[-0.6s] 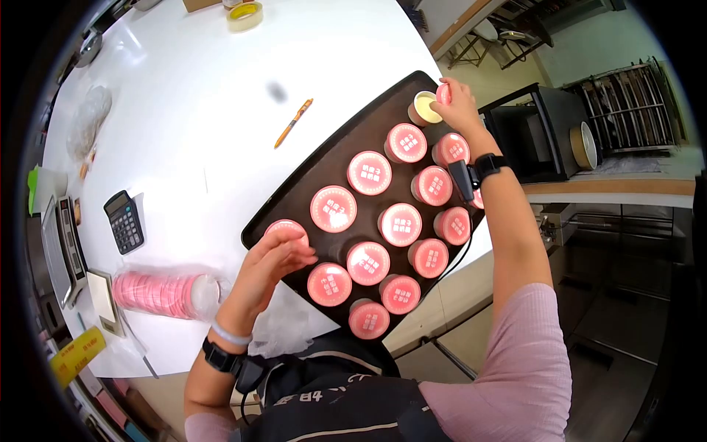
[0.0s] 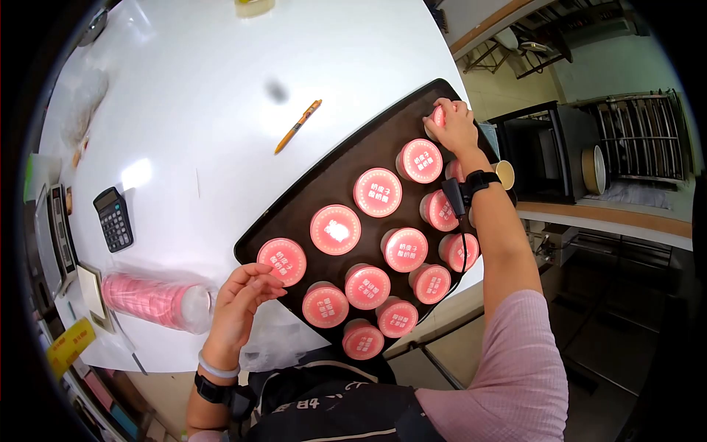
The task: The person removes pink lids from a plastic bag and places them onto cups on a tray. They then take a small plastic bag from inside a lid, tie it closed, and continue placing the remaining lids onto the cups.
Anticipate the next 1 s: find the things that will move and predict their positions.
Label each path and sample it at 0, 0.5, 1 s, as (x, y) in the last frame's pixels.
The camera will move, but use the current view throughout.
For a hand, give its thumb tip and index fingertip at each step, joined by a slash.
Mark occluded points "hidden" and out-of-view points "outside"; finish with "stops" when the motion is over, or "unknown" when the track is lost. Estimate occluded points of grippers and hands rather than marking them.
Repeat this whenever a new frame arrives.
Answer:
pink round lid: (439, 116) (435, 116) (351, 241)
left hand: (257, 276)/(268, 266) (234, 277)/(243, 265) (208, 338)/(194, 302)
right hand: (427, 120)/(437, 101) (425, 118)/(433, 100) (287, 361)/(271, 335)

